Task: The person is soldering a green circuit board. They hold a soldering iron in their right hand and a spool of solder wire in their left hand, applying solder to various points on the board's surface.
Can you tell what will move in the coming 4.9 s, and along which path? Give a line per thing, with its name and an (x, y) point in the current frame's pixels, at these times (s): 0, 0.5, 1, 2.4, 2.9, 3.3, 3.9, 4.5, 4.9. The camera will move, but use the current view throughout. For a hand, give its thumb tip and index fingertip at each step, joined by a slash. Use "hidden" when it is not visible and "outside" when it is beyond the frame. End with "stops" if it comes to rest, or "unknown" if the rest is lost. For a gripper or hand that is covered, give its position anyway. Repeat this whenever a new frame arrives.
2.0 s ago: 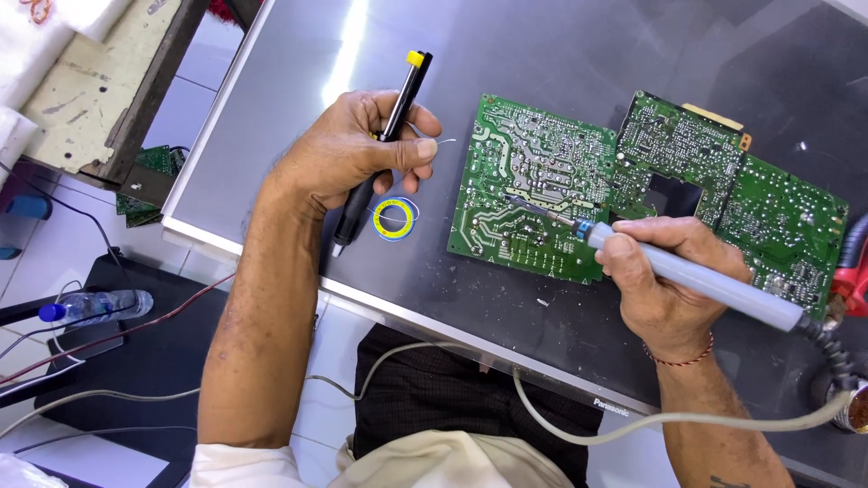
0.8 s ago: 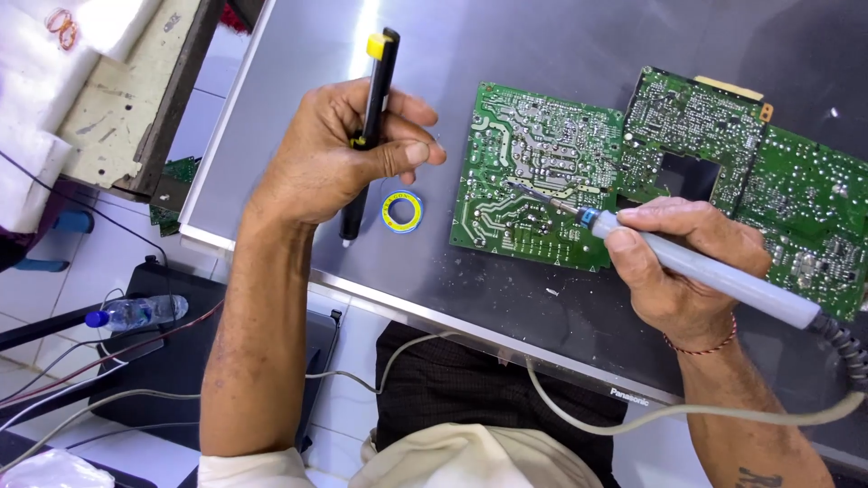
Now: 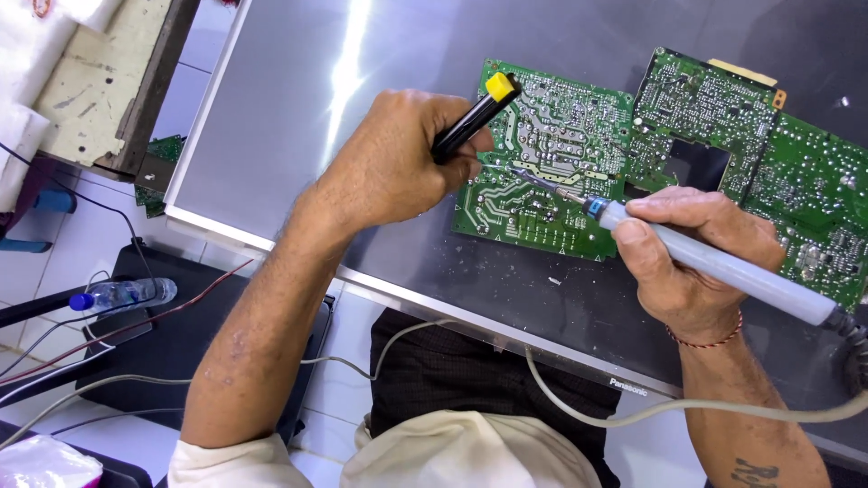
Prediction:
black and yellow desoldering pump: (448, 144) (431, 148) (459, 140) (470, 139) stops
left hand: (465, 165)/(479, 163) (447, 161)/(468, 166) (469, 150)/(462, 154) (476, 156)/(474, 157) (479, 156)/(482, 156) (473, 159)/(485, 156) stops
right hand: (627, 218)/(640, 210) (626, 212)/(635, 203) (632, 206)/(638, 197) (620, 212)/(630, 208) (625, 214)/(631, 207) (628, 212)/(635, 200) (627, 211)/(634, 199) (626, 214)/(635, 202) (631, 200)/(637, 197)

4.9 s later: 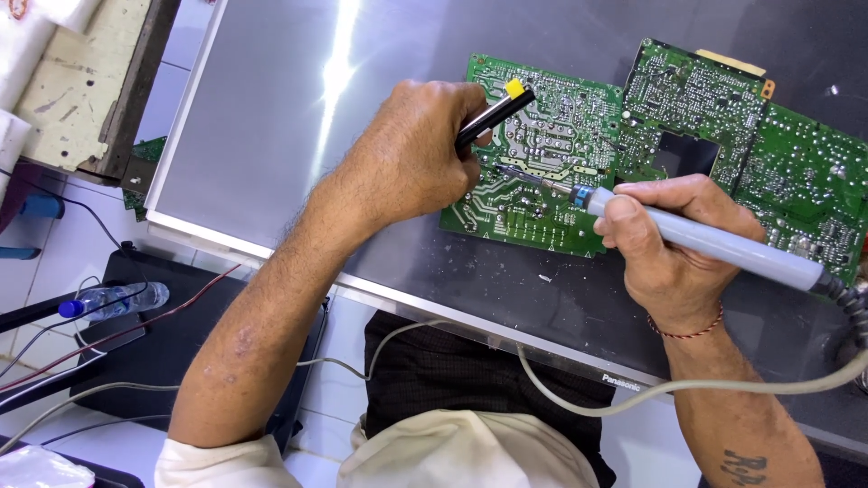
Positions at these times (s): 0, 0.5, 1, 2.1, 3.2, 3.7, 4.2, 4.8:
black and yellow desoldering pump: (461, 138) (447, 117) (418, 94) (423, 103) stops
left hand: (458, 156)/(468, 156) (444, 139)/(468, 127) (461, 117)/(451, 92) (463, 125)/(456, 94) (466, 130)/(461, 99) stops
right hand: (620, 195)/(627, 191) (624, 195)/(627, 193) (625, 196)/(631, 193) (633, 193)/(636, 191) (633, 192)/(638, 193) (634, 187)/(633, 196) (638, 180)/(636, 196) (639, 181)/(641, 199)

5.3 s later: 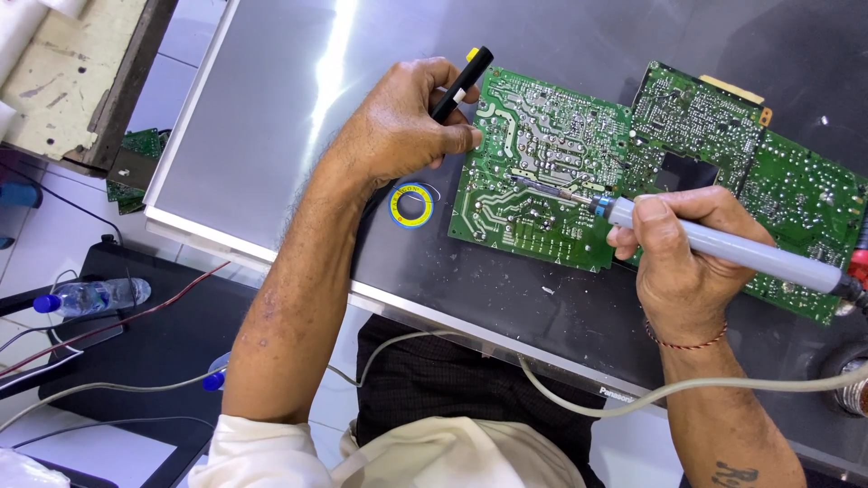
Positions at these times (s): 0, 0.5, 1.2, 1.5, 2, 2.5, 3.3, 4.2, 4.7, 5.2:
grey-blue soldering iron: (689, 236) (690, 234) (685, 234) (682, 230) (685, 226) (688, 228) (703, 240) (699, 245) (687, 271) (682, 273)
left hand: (477, 138)/(472, 109) (478, 137)/(473, 107) (471, 145)/(470, 96) (466, 156)/(472, 82) (464, 156)/(473, 81) (465, 157)/(474, 82) (467, 151)/(476, 88) (467, 151)/(477, 90) (467, 152)/(474, 87) (470, 150)/(481, 85)
right hand: (651, 196)/(651, 216) (651, 196)/(650, 211) (645, 197)/(642, 212) (642, 195)/(639, 213) (647, 193)/(642, 211) (646, 192)/(642, 212) (661, 208)/(660, 227) (646, 221)/(640, 212) (637, 249)/(638, 229) (632, 251)/(633, 232)

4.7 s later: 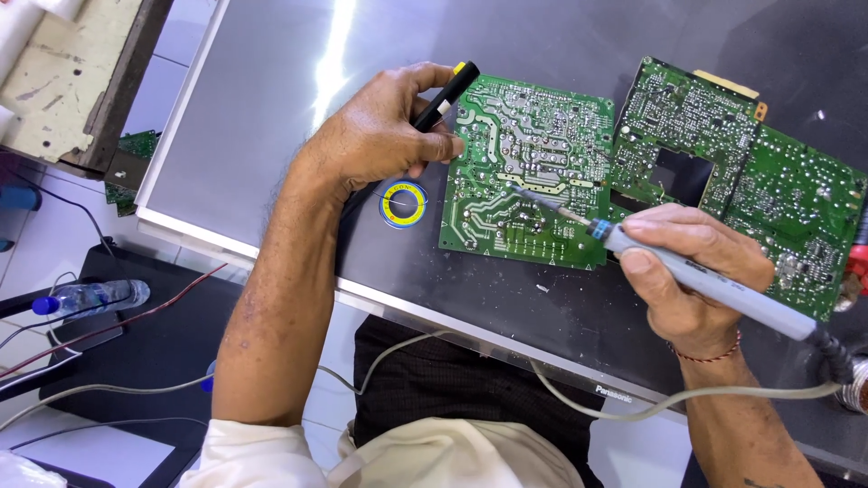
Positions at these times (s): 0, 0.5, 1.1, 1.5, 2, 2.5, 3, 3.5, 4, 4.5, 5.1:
black and yellow desoldering pump: (420, 127) (422, 125) (424, 124) (424, 123) (425, 123) (426, 122) (424, 122) (400, 125) (361, 136) (347, 133) (354, 151)
left hand: (459, 151)/(465, 85) (461, 149)/(472, 82) (464, 147)/(479, 79) (466, 146)/(482, 83) (464, 148)/(481, 81) (464, 147)/(483, 86) (465, 146)/(480, 86) (461, 125)/(460, 86) (410, 135)/(429, 95) (407, 111)/(415, 84) (435, 140)/(446, 142)

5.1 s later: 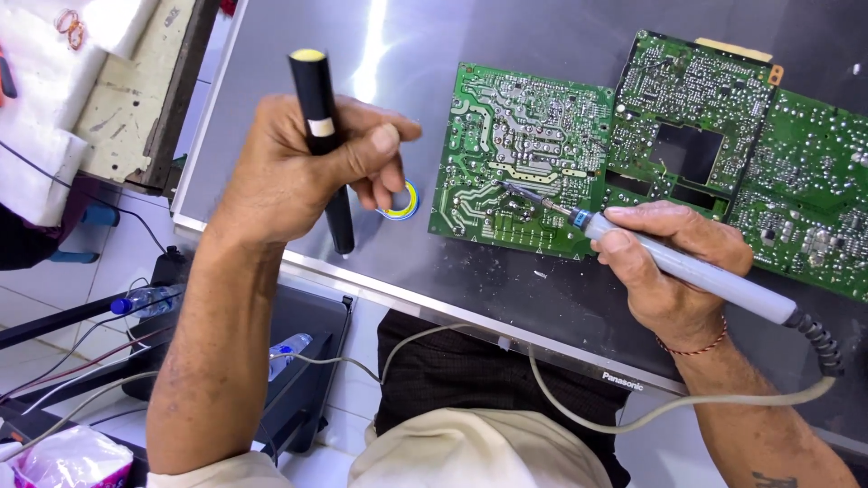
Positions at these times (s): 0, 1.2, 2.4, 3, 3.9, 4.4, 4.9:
black and yellow desoldering pump: (327, 155) (366, 155) (461, 168) (462, 172) (464, 174) (468, 174) (456, 158)
left hand: (400, 138)/(415, 139) (416, 138)/(422, 150) (461, 179)/(453, 166) (458, 184)/(448, 177) (462, 191)/(452, 175) (468, 185)/(454, 173) (458, 169)/(455, 166)

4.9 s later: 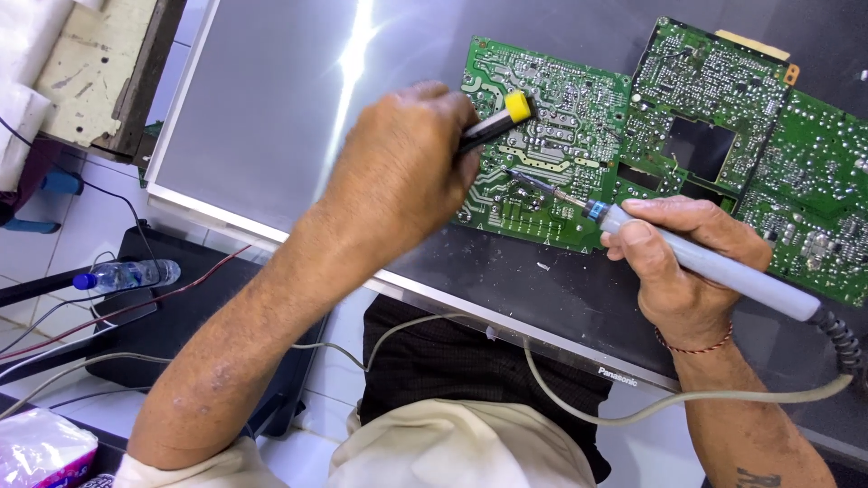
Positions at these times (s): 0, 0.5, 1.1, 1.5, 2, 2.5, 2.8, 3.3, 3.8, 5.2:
black and yellow desoldering pump: (467, 140) (277, 114) (286, 146) (281, 152) stops
left hand: (468, 152)/(465, 148) (343, 75)/(332, 65) (328, 105)/(339, 91) (321, 111)/(330, 98) (321, 115)/(329, 101) (323, 116)/(330, 102) stops

